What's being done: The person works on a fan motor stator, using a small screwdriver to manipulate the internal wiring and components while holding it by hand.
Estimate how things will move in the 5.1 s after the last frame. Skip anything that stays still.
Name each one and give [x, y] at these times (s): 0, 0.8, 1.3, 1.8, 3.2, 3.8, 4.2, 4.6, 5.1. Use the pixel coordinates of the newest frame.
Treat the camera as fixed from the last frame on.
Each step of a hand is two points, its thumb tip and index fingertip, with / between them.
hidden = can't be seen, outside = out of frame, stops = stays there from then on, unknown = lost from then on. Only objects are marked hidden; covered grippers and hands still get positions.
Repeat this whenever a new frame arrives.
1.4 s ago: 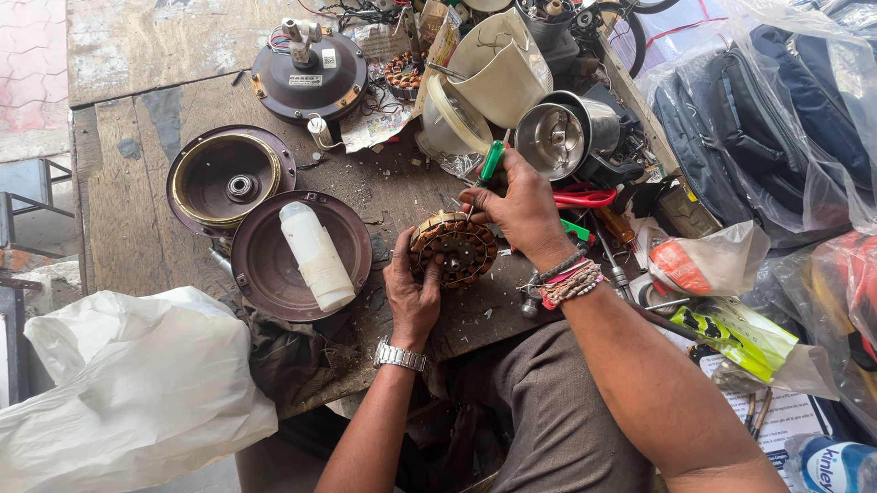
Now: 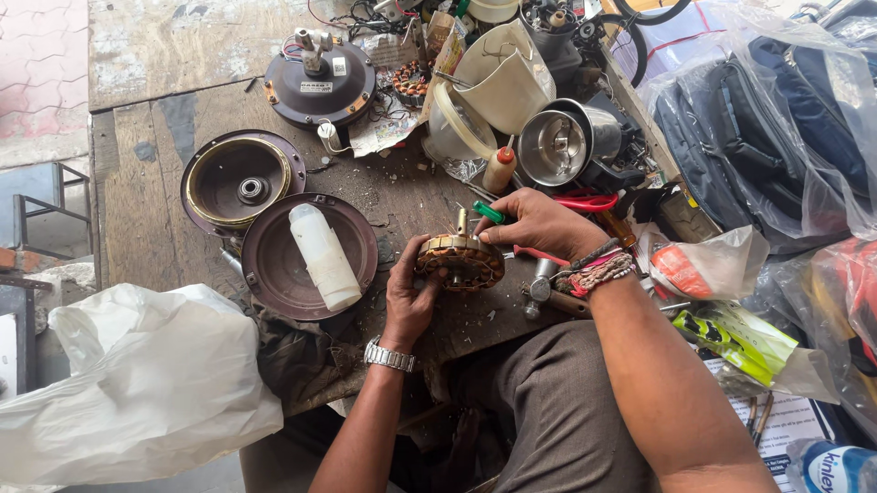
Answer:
small green-handled screwdriver: [489, 214] [495, 197] [515, 169] [488, 169] [481, 197] [478, 190] [479, 196] [474, 186] [500, 175]
right hand: [482, 240]/[476, 238] [490, 217]/[486, 206] [494, 182]/[495, 169] [466, 189]/[473, 172] [471, 215]/[472, 221] [462, 199]/[463, 212] [469, 215]/[466, 219] [463, 196]/[469, 195] [484, 190]/[489, 185]

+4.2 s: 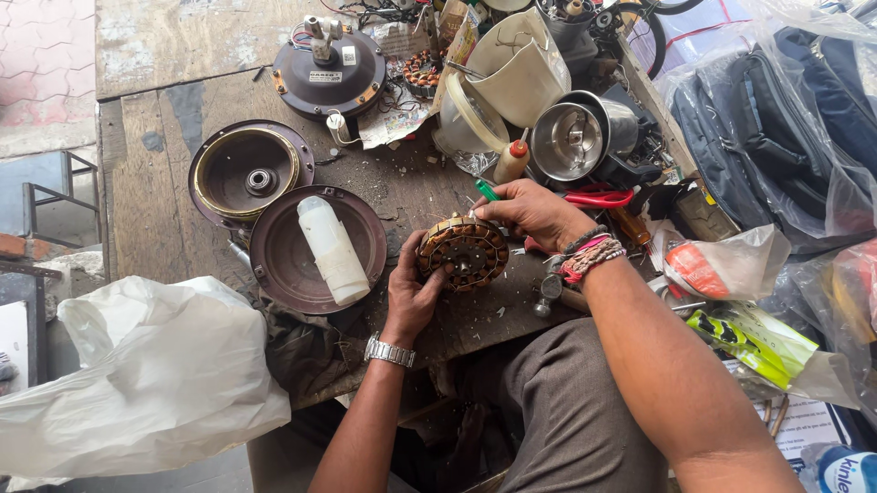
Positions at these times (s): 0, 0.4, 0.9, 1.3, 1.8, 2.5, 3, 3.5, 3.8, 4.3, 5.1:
small green-handled screwdriver: [488, 192] [483, 182] [510, 171] [506, 171] [477, 188] [502, 184] [505, 181] [497, 168] [487, 171] [488, 162] [465, 180]
right hand: [478, 212]/[475, 215] [472, 192]/[478, 191] [493, 186]/[498, 181] [491, 187]/[494, 186] [461, 203]/[466, 210] [495, 196]/[491, 190] [489, 192]/[495, 173] [481, 176]/[485, 172] [471, 181]/[475, 174] [480, 166]/[473, 159] [456, 175]/[459, 156]

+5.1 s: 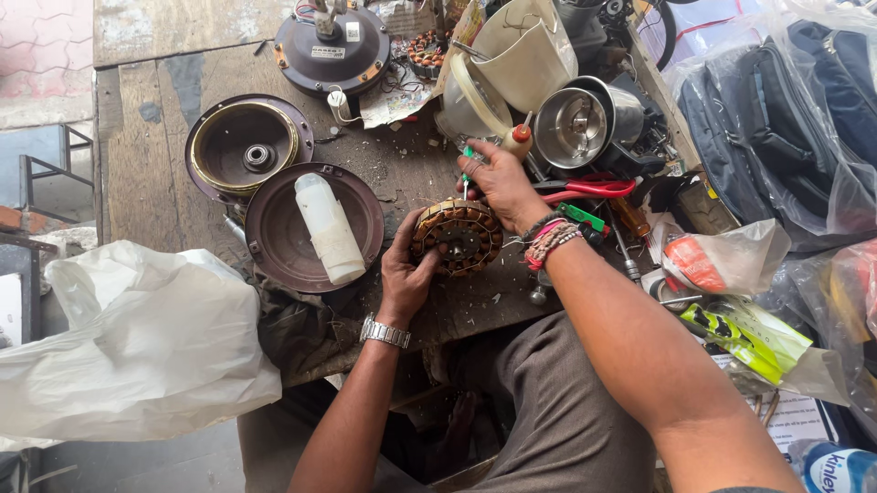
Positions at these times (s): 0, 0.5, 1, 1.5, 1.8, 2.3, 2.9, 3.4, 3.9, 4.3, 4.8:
small green-handled screwdriver: [467, 164] [451, 192] [487, 139] [497, 154] [495, 154] [485, 269] [480, 262] [477, 255] [480, 262] [473, 265] [465, 268]
right hand: [459, 158]/[463, 140] [445, 180]/[440, 184] [477, 142]/[487, 110] [485, 159]/[496, 128] [480, 158]/[494, 133] [475, 278]/[494, 276] [469, 262]/[486, 261] [468, 256]/[478, 246] [471, 266]/[483, 259] [466, 267]/[476, 260] [464, 267]/[466, 259]

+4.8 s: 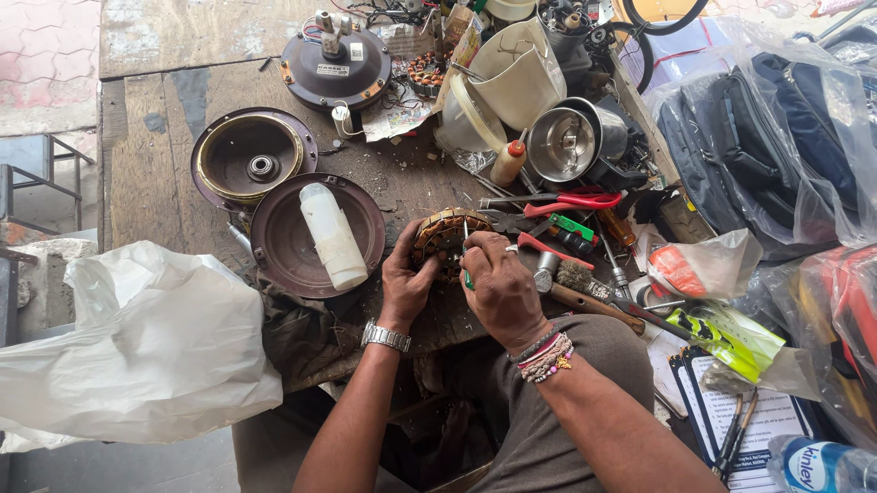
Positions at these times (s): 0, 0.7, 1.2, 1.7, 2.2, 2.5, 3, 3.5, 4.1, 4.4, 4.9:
small green-handled screwdriver: [467, 270] [459, 254] [462, 254] [465, 254] [468, 254] [452, 279] [478, 184] [473, 180] [478, 172] [493, 154] [490, 154]
right hand: [465, 269]/[468, 260] [452, 270]/[449, 255] [452, 263]/[453, 252] [446, 271]/[448, 263] [464, 274]/[460, 266] [455, 279]/[445, 267] [464, 200]/[464, 194] [458, 200]/[460, 192] [467, 182]/[473, 179] [474, 159]/[480, 158] [470, 160]/[473, 163]

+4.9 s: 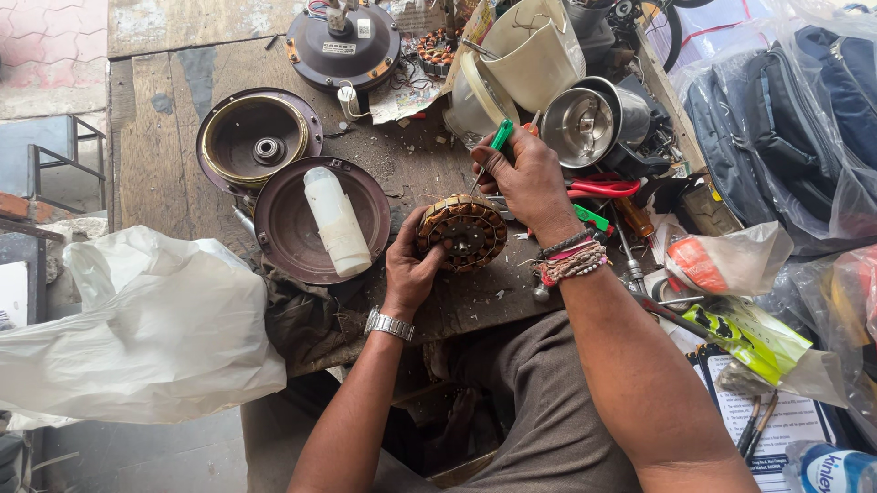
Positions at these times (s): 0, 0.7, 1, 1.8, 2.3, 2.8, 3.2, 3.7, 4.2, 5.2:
small green-handled screwdriver: [497, 142] [509, 151] [531, 186] [500, 197] [502, 171] [495, 168] [495, 174] [501, 172] [507, 166] [492, 181]
right hand: [475, 148]/[479, 151] [483, 158]/[494, 153] [507, 190]/[514, 178] [476, 204]/[485, 193] [478, 179]/[489, 173] [480, 176]/[484, 174] [485, 182]/[489, 179] [482, 182]/[495, 176] [482, 176]/[495, 167] [472, 192]/[483, 183]

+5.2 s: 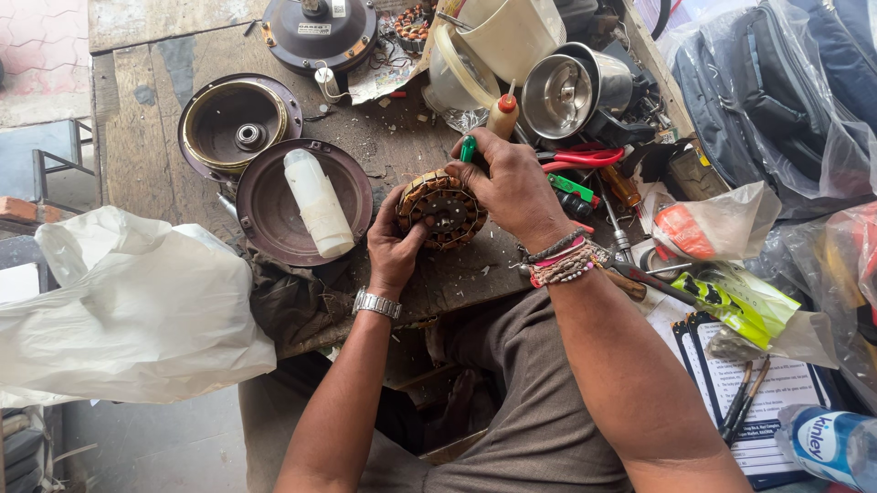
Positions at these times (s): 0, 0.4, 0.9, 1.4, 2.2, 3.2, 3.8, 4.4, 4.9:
round copper-wound fan stator: [443, 210] [443, 210] [443, 209] [443, 209] [442, 210] [444, 211] [444, 210] [447, 207] [450, 228]
small green-handled screwdriver: [467, 152] [469, 154] [488, 129] [467, 133] [486, 128] [477, 155] [473, 157] [492, 154] [517, 187]
right hand: [447, 164]/[459, 155] [450, 164]/[461, 153] [464, 139]/[476, 138] [448, 142]/[458, 131] [472, 131]/[465, 126] [475, 170]/[459, 165] [470, 176]/[450, 171] [475, 172]/[470, 171] [509, 217]/[506, 209]

